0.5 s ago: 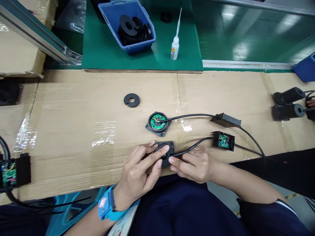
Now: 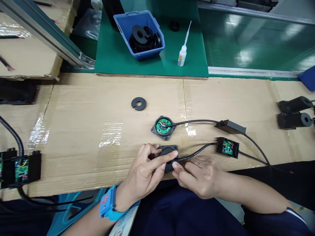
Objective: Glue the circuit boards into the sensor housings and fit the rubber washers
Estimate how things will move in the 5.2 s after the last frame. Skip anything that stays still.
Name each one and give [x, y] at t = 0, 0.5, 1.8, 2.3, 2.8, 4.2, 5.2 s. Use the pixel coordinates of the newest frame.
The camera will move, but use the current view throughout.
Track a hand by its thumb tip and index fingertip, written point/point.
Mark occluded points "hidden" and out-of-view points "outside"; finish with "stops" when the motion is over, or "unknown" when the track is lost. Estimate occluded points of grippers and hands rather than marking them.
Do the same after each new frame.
black slotted rubber washer: [139, 104] [139, 104] [139, 104] [139, 104] [139, 104] [156, 123] [164, 129]
left hand: [162, 162]/[175, 152] [162, 162]/[171, 150] [170, 166]/[180, 164] [170, 168]/[180, 163] [161, 134]/[162, 112] [161, 133]/[158, 109] [168, 139]/[166, 116]
right hand: [176, 171]/[177, 167] [177, 172]/[176, 166] [183, 124]/[182, 119] [178, 127]/[175, 129] [183, 125]/[179, 127] [180, 122]/[180, 123] [169, 137]/[168, 131]

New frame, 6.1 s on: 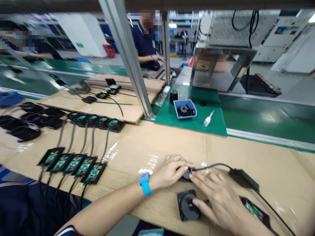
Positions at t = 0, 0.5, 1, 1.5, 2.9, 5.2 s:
black sensor housing with green circuit board and cable: [186, 174] [189, 168] [190, 166] [192, 166] [188, 166] [187, 170]
black slotted rubber washer: [186, 173] [187, 169] [187, 167] [189, 167] [186, 167] hidden
left hand: [186, 165]/[194, 164] [187, 165]/[195, 163] [185, 166]/[196, 157] [187, 165]/[193, 146] [183, 166]/[193, 165] [187, 174]/[193, 174]
right hand: [194, 191]/[190, 174] [196, 214]/[196, 170] [196, 211]/[194, 174] [198, 197]/[195, 170] [194, 206]/[192, 175] [186, 224]/[183, 212]

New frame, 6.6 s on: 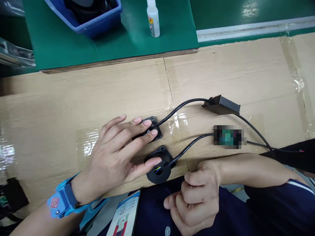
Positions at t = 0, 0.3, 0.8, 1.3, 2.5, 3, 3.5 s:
left hand: [158, 155]/[158, 135] [150, 144]/[148, 135] [152, 140]/[144, 136] [144, 139]/[152, 135] [140, 140]/[152, 135] [156, 161]/[152, 135] [158, 162]/[155, 133]
right hand: [171, 199]/[171, 202] [168, 189]/[170, 189] [167, 194]/[168, 188] [167, 198]/[166, 189] [170, 178]/[177, 178] [171, 171]/[183, 182] [169, 204]/[173, 192]

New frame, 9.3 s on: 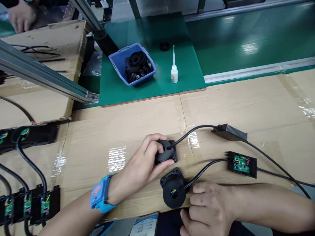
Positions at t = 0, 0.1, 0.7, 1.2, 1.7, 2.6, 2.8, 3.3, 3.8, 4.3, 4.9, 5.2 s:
black sensor housing with washer and cable: [173, 188] [173, 188] [173, 188] [173, 188] [173, 188] [173, 188] [173, 188] [173, 188] [173, 188] [173, 188] [179, 202] [178, 201]
black sensor housing with green circuit board and cable: [166, 151] [167, 151] [165, 149] [165, 149] [164, 148] [165, 150] [165, 150] [165, 151] [164, 154] [166, 155] [190, 221] [188, 221]
black slotted rubber washer: [163, 151] [165, 151] [163, 150] [163, 151] [162, 151] [163, 151] [163, 150] [164, 152] [165, 150] [165, 145] [189, 189] [187, 188]
left hand: [170, 159]/[163, 154] [170, 160]/[166, 153] [162, 161]/[170, 158] [159, 160]/[168, 160] [159, 159]/[168, 160] [161, 157]/[169, 156] [159, 157]/[169, 155] [161, 160]/[170, 156] [168, 162]/[172, 156] [179, 169]/[180, 150] outside/[188, 192] unknown
right hand: [177, 234]/[185, 218] [177, 234]/[185, 218] [176, 231]/[184, 214] [178, 225]/[185, 213] [178, 221]/[184, 211] [179, 209]/[186, 199] [181, 198]/[193, 202] [183, 204]/[188, 201] [187, 183]/[193, 189] [207, 201]/[200, 192] [185, 223]/[205, 197] [189, 221]/[200, 192]

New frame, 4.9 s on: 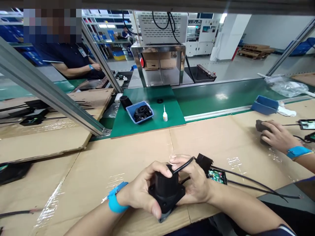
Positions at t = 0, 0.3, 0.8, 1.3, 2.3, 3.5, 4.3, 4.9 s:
black sensor housing with green circuit board and cable: [167, 187] [166, 184] [162, 186] [160, 189] [162, 190] [162, 194] [164, 191] [164, 183]
black slotted rubber washer: [167, 170] [166, 168] [161, 172] [160, 174] [162, 174] [166, 173] [166, 172] [165, 166]
left hand: [155, 217]/[167, 176] [169, 219]/[163, 171] [174, 197]/[155, 178] [172, 198]/[152, 182] [171, 200]/[152, 183] [178, 235]/[151, 175] [179, 221]/[166, 179] [172, 217]/[166, 166]
right hand: [166, 200]/[172, 168] [168, 196]/[172, 171] [167, 197]/[169, 176] [171, 197]/[169, 178] [169, 196]/[168, 179] [170, 201]/[173, 177] [165, 207]/[171, 173] [166, 195]/[170, 167]

